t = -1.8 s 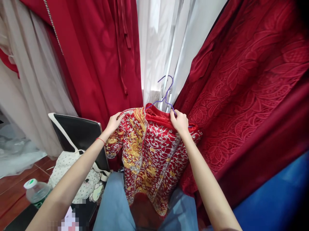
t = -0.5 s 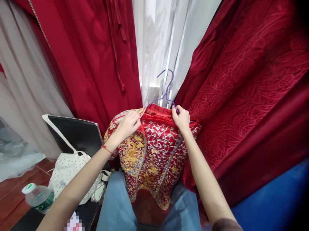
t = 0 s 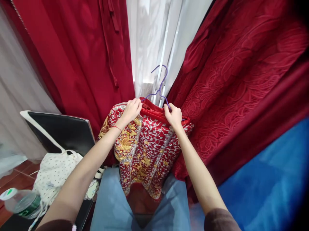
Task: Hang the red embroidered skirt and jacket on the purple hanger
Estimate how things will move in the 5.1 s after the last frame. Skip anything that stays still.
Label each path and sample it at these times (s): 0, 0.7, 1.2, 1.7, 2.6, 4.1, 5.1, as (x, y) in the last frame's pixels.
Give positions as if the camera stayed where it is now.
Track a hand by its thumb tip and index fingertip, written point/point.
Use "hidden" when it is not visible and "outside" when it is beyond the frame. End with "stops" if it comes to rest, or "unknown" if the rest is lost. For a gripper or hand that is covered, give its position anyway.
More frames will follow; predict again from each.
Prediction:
red jacket with gold embroidery: (123, 133) (119, 133) (119, 140) (118, 140) (119, 144) (122, 141) (124, 141)
red embroidered skirt: (149, 151) (148, 156) (149, 156) (150, 153) (152, 158) (154, 159) (152, 168)
left hand: (142, 104)/(142, 106) (143, 97)/(143, 101) (144, 98)/(144, 102) (144, 98)/(143, 103) (143, 97)/(142, 104) (142, 98)/(141, 103) (177, 142)/(169, 142)
right hand: (165, 105)/(166, 111) (168, 110)/(164, 111) (174, 103)/(173, 102) (176, 116)/(172, 111) (183, 116)/(180, 117) (193, 118)/(198, 115) (205, 142)/(201, 136)

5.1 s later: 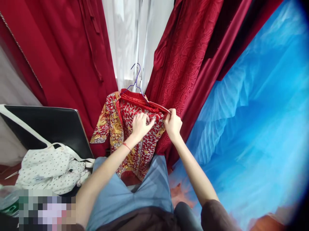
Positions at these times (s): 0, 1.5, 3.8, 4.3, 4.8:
red jacket with gold embroidery: (113, 122) (148, 124) (150, 124) (149, 130) (146, 126)
red embroidered skirt: (137, 138) (137, 150) (131, 147) (130, 131) (129, 121)
purple hanger: (136, 84) (139, 90) (138, 86) stops
left hand: (152, 116)/(147, 118) (134, 131)/(132, 132) (138, 104)/(142, 105) unknown
right hand: (169, 114)/(167, 111) (167, 135)/(161, 122) (144, 124)/(140, 116) (148, 116)/(141, 108) (152, 120)/(147, 117)

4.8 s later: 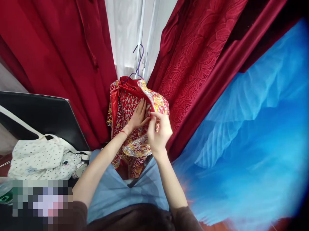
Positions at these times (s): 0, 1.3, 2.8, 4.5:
red jacket with gold embroidery: (147, 125) (152, 122) (143, 112) (136, 109)
red embroidered skirt: (128, 116) (137, 124) (131, 101) (131, 101)
left hand: (147, 112)/(142, 104) (149, 92)/(134, 75) (119, 88)/(119, 90) (114, 137)/(115, 137)
right hand: (154, 118)/(148, 113) (160, 117)/(165, 112) (143, 110)/(144, 111) (133, 140)/(134, 142)

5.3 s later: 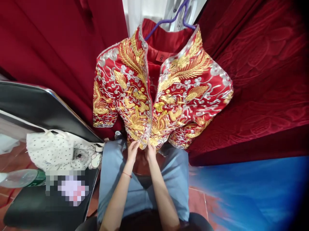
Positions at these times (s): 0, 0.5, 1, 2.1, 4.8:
red jacket with gold embroidery: (154, 90) (152, 93) (152, 95) (154, 97) (153, 102)
left hand: (139, 142)/(138, 141) (134, 146)/(135, 146) (131, 150)/(131, 148) (143, 159)/(141, 156) (146, 159)/(143, 154)
right hand: (147, 140)/(147, 138) (156, 146)/(155, 142) (147, 147)/(148, 147) (146, 160)/(147, 154) (148, 160)/(149, 154)

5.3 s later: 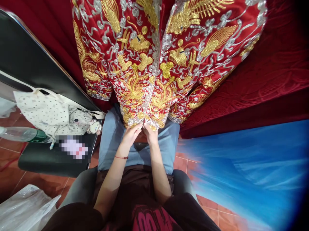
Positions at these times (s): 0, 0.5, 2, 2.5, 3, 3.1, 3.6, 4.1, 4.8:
left hand: (142, 124)/(139, 124) (143, 125)/(141, 125) (140, 122)/(140, 120) (141, 123)/(141, 118) (142, 124)/(142, 119) (142, 124)/(142, 119) (141, 125)/(142, 119) (142, 125)/(144, 120) (139, 125)/(140, 119)
right hand: (144, 123)/(146, 121) (146, 121)/(150, 114) (142, 124)/(147, 115) (143, 123)/(149, 114) (144, 123)/(151, 115) (144, 124)/(150, 115) (144, 123)/(151, 115) (144, 123)/(151, 115) (140, 121)/(133, 126)

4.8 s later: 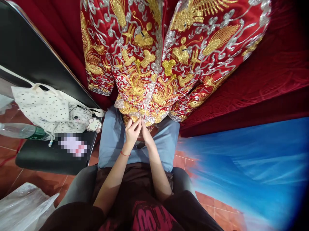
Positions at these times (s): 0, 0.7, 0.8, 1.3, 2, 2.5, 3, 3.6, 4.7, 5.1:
left hand: (140, 122)/(141, 117) (140, 126)/(142, 121) (140, 126)/(141, 122) (139, 125)/(138, 120) (137, 120)/(136, 117) (139, 121)/(136, 118) (138, 121)/(137, 119) (138, 121)/(137, 118) (141, 124)/(136, 127) (144, 109)/(145, 108)
right hand: (141, 119)/(133, 124) (144, 121)/(144, 124) (144, 121)/(143, 124) (143, 118)/(141, 121) (142, 121)/(142, 123) (142, 119)/(143, 125) (139, 122)/(140, 127) (141, 118)/(141, 122) (142, 111)/(141, 115) (148, 94)/(146, 101)

